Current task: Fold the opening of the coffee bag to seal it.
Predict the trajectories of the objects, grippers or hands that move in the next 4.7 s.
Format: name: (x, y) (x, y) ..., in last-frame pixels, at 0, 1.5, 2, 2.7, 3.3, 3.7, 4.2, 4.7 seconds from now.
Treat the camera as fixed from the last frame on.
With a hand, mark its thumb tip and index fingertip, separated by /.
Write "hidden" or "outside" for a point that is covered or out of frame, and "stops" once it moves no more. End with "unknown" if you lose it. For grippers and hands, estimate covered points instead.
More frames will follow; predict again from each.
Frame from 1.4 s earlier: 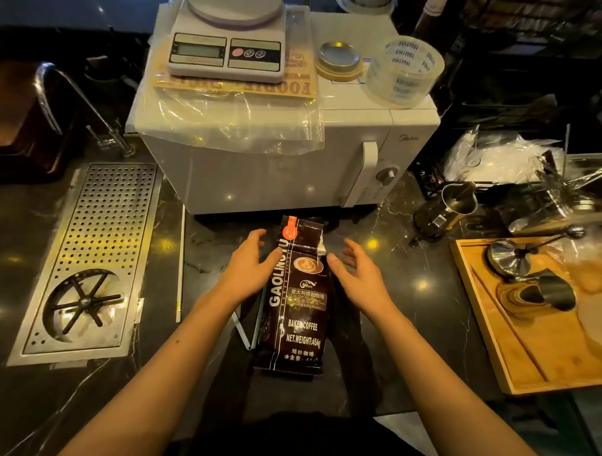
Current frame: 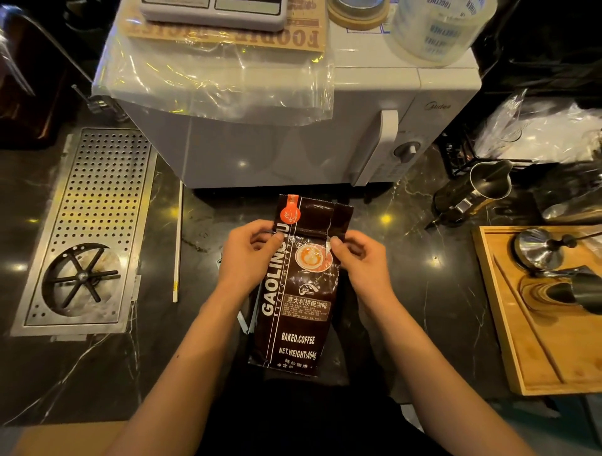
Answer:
dark brown coffee bag with orange label: (299, 285) (319, 326) (316, 326) stops
left hand: (282, 234)/(286, 230) (286, 284)/(288, 280) (311, 291)/(310, 275) (322, 289)/(320, 282) (322, 291)/(321, 284) (309, 286)/(310, 285) (308, 285)/(309, 284) (292, 282)/(296, 281)
right hand: (333, 241)/(328, 239) (369, 278)/(355, 275) (347, 283)/(349, 276) (335, 281)/(332, 280) (335, 280)/(332, 284) (335, 275)/(332, 283) (347, 274)/(346, 281) (338, 278)/(333, 271)

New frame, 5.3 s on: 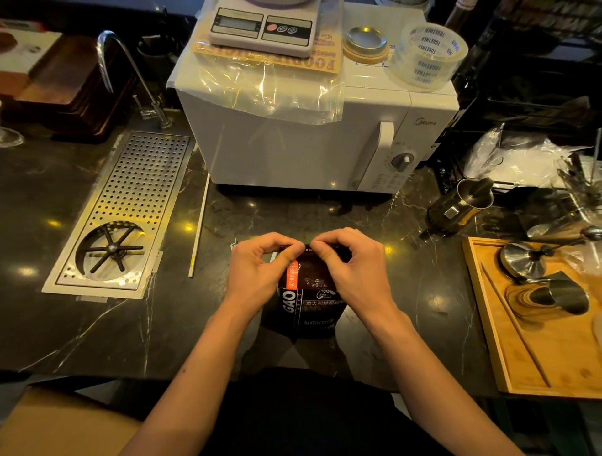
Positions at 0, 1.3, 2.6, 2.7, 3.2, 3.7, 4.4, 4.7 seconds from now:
dark brown coffee bag with orange label: (309, 291) (313, 290) (314, 289) (314, 289) (314, 289) (315, 290) (311, 296) (292, 302)
left hand: (299, 247)/(302, 244) (297, 247)/(301, 246) (292, 255)/(292, 245) (291, 255)/(291, 245) (292, 257)/(292, 246) (294, 259)/(294, 249) (289, 272)/(291, 259) (270, 281)/(267, 264)
right hand: (316, 243)/(315, 244) (335, 246)/(328, 247) (345, 247)/(341, 240) (346, 252)/(341, 240) (348, 252)/(342, 244) (344, 255)/(339, 244) (335, 261)/(335, 255) (328, 251)/(313, 255)

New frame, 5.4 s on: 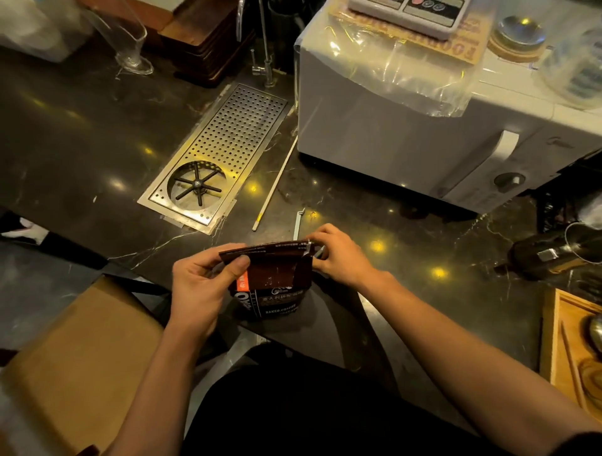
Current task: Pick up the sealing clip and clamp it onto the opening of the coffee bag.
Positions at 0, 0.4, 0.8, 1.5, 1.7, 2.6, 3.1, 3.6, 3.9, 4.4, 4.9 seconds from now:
dark brown coffee bag with orange label: (271, 280) (255, 277) (279, 266) (345, 252) (340, 252) (339, 257) (349, 262) (349, 261) stops
light blue sealing clip: (305, 241) (306, 249) (342, 238) (438, 209) (438, 201) (356, 226) (360, 236) (354, 235) (349, 232) stops
left hand: (243, 260)/(244, 245) (224, 260)/(227, 245) (258, 244)/(259, 230) (335, 222)/(339, 209) (330, 223)/(335, 209) (329, 225)/(335, 212) (344, 228)/(352, 217) (345, 227)/(355, 216) (344, 226)/(351, 216) (343, 238)/(325, 189) (333, 234)/(334, 198)
right hand: (301, 262)/(301, 245) (297, 272)/(304, 259) (327, 256)/(343, 250) (436, 250)/(431, 242) (429, 244)/(420, 244) (394, 255)/(390, 246) (400, 256)/(411, 239) (386, 251)/(395, 228) (378, 246)/(388, 222) stops

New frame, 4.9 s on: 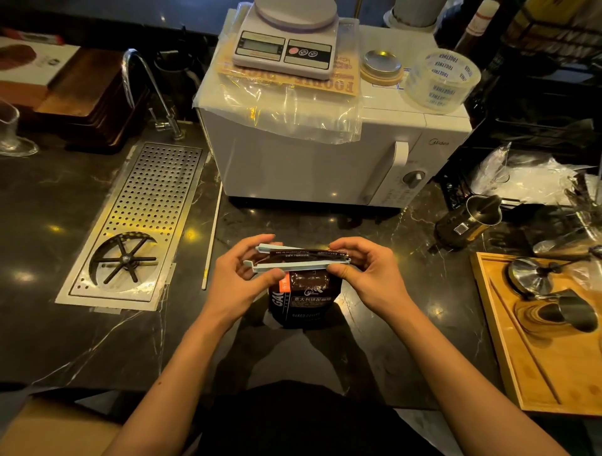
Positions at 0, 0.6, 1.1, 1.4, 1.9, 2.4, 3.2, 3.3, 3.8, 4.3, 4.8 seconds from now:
left hand: (283, 273)/(273, 238) (275, 260)/(268, 251) (269, 266)/(268, 255) (268, 262)/(265, 258) (274, 265)/(267, 258) (287, 266)/(284, 254) (286, 265)/(280, 256) (284, 265)/(281, 256) (279, 264)/(279, 254) (280, 267)/(279, 253) (267, 271)/(268, 260)
right hand: (328, 268)/(330, 246) (326, 265)/(327, 245) (327, 263)/(323, 247) (326, 262)/(324, 245) (327, 264)/(325, 247) (303, 265)/(297, 249) (294, 261)/(290, 247) (300, 261)/(294, 249) (315, 260)/(308, 251) (330, 262)/(324, 251) (340, 264)/(330, 253)

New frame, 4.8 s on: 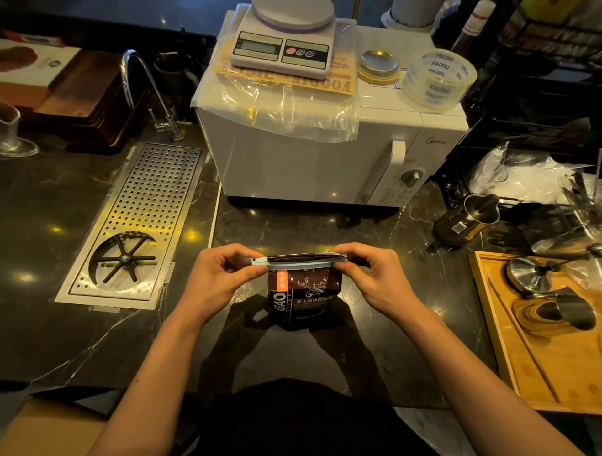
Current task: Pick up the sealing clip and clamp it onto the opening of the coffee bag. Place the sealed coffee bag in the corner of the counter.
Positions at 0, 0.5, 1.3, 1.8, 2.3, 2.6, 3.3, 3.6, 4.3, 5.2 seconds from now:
dark brown coffee bag with orange label: (303, 292) (305, 294) (300, 292) (303, 290) (302, 286) (303, 287) (325, 285) (359, 275) (350, 228) outside
light blue sealing clip: (298, 262) (303, 265) (297, 261) (298, 260) (298, 252) (298, 255) (319, 250) (353, 240) (355, 179) outside
left hand: (265, 269)/(265, 258) (291, 267)/(293, 255) (295, 267)/(295, 250) (278, 268)/(278, 251) (294, 284)/(271, 234) (301, 305)/(283, 266) (325, 303)/(301, 269) (356, 297)/(332, 259) (336, 258)/(309, 202) outside
right hand: (337, 262)/(328, 251) (318, 266)/(315, 255) (307, 263)/(304, 250) (327, 262)/(320, 250) (320, 281)/(327, 250) (317, 297)/(332, 254) (342, 294)/(354, 257) (375, 289)/(392, 248) (366, 254)/(404, 212) outside

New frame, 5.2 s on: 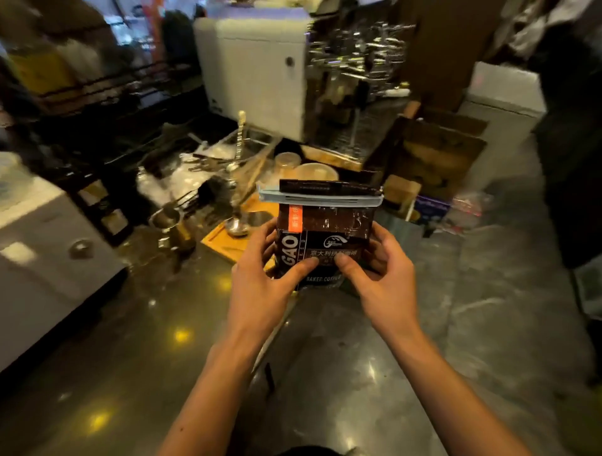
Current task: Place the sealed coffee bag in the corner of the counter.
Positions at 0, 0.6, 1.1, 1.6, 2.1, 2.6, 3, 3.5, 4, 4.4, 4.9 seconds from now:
dark brown coffee bag with orange label: (323, 236) outside outside outside outside outside outside outside outside outside outside
light blue sealing clip: (321, 198) outside outside outside outside outside outside outside outside outside outside
left hand: (317, 263)/(291, 218) outside/(591, 233) outside outside outside outside outside outside outside outside outside
right hand: (337, 256)/(361, 216) outside outside outside outside outside outside outside outside outside outside

